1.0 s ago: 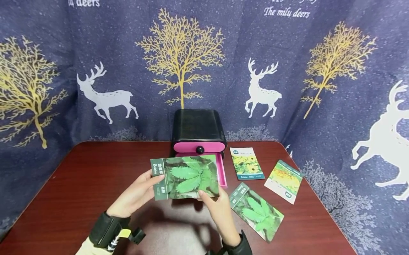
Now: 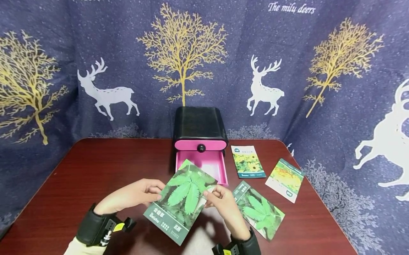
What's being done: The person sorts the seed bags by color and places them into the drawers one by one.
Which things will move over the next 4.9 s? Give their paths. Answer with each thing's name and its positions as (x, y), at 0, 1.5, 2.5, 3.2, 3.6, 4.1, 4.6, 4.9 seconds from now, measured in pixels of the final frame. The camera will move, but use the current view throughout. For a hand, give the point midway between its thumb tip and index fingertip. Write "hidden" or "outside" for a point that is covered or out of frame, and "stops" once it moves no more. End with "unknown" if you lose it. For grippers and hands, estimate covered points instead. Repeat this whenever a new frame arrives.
green leaf seed packet: (182, 200) (194, 168) (194, 163) stops
left hand: (163, 198) (184, 172) (186, 174) (189, 176) (194, 174) (203, 194) stops
right hand: (204, 198) (206, 173) (202, 171) (201, 175) (208, 169) (239, 178) (252, 194) (252, 199)

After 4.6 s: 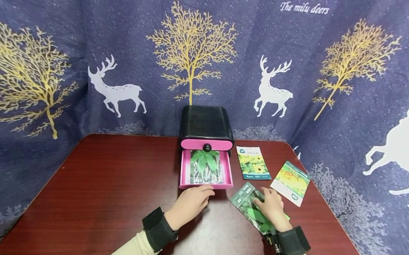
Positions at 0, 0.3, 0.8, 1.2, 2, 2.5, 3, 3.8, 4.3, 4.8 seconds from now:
green leaf seed packet: (258, 210) (258, 210) (257, 213) (255, 216) (239, 213) (223, 211) (213, 198) (209, 196) (203, 191) (206, 177)
left hand: (210, 196) (208, 195) (208, 195) (208, 195) (214, 193) (209, 207) (194, 201) (190, 192) (186, 193) (191, 178)
right hand: (258, 196) (257, 201) (258, 204) (255, 206) (231, 203) (214, 202) (228, 177) (229, 185) (218, 186) (220, 175)

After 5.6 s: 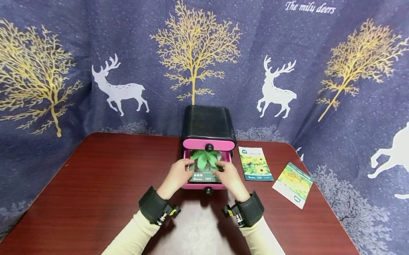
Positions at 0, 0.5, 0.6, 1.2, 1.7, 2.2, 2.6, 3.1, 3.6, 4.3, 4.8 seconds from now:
pink drawer with black knob: (208, 174) (208, 174) (208, 174) (208, 174) (208, 174) (207, 174) (209, 173) (209, 166) (209, 161) (208, 158) (209, 155)
left hand: (192, 167) (195, 173) (195, 176) (195, 158) (190, 138) stops
right hand: (213, 168) (211, 170) (211, 171) (212, 175) (211, 199) (206, 196) (207, 195) (208, 185) (207, 171) (206, 163) (205, 163)

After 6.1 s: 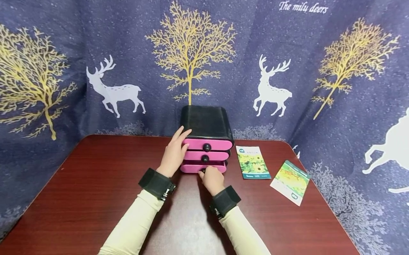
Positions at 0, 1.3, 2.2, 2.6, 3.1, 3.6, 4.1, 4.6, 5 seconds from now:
yellow daisy seed packet: (253, 163) (253, 163) (253, 163) (253, 163) (251, 162) (249, 163) (253, 169) (249, 184) (235, 194)
left hand: (189, 137) (189, 136) (189, 136) (189, 137) (189, 137) (189, 137) (189, 137) (187, 137) (175, 150)
right hand: (201, 176) (203, 192) (220, 190) (254, 175) (256, 170) (259, 170) (263, 177) (262, 195) (247, 204)

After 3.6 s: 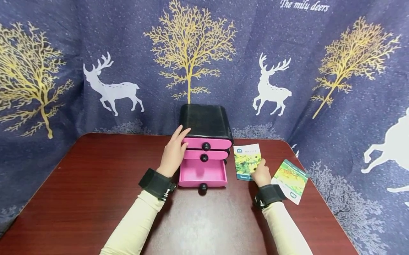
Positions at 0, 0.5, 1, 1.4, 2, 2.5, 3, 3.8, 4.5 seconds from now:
yellow daisy seed packet: (248, 162) (252, 168) (249, 184) (234, 194) (208, 201) (206, 193) (204, 178) (204, 170) (204, 168)
left hand: (188, 136) (188, 136) (186, 136) (174, 149) (197, 191) (194, 190) (192, 182) (191, 175) (191, 170)
right hand: (258, 169) (262, 176) (262, 194) (247, 203) (219, 207) (213, 190) (209, 181) (215, 172) (214, 174)

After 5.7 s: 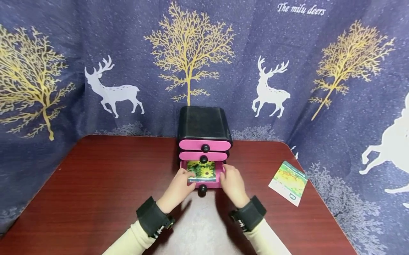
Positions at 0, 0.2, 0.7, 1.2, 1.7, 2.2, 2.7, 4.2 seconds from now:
yellow dandelion seed packet: (288, 183) (288, 183) (288, 183) (287, 181) (285, 182) (271, 183) (259, 195) (219, 226)
left hand: (193, 180) (193, 183) (200, 190) (205, 193) (205, 192) (205, 193) (204, 192) (212, 202)
right hand: (222, 171) (242, 170) (284, 187) (298, 188) (289, 189) (282, 186) (268, 192) (228, 213)

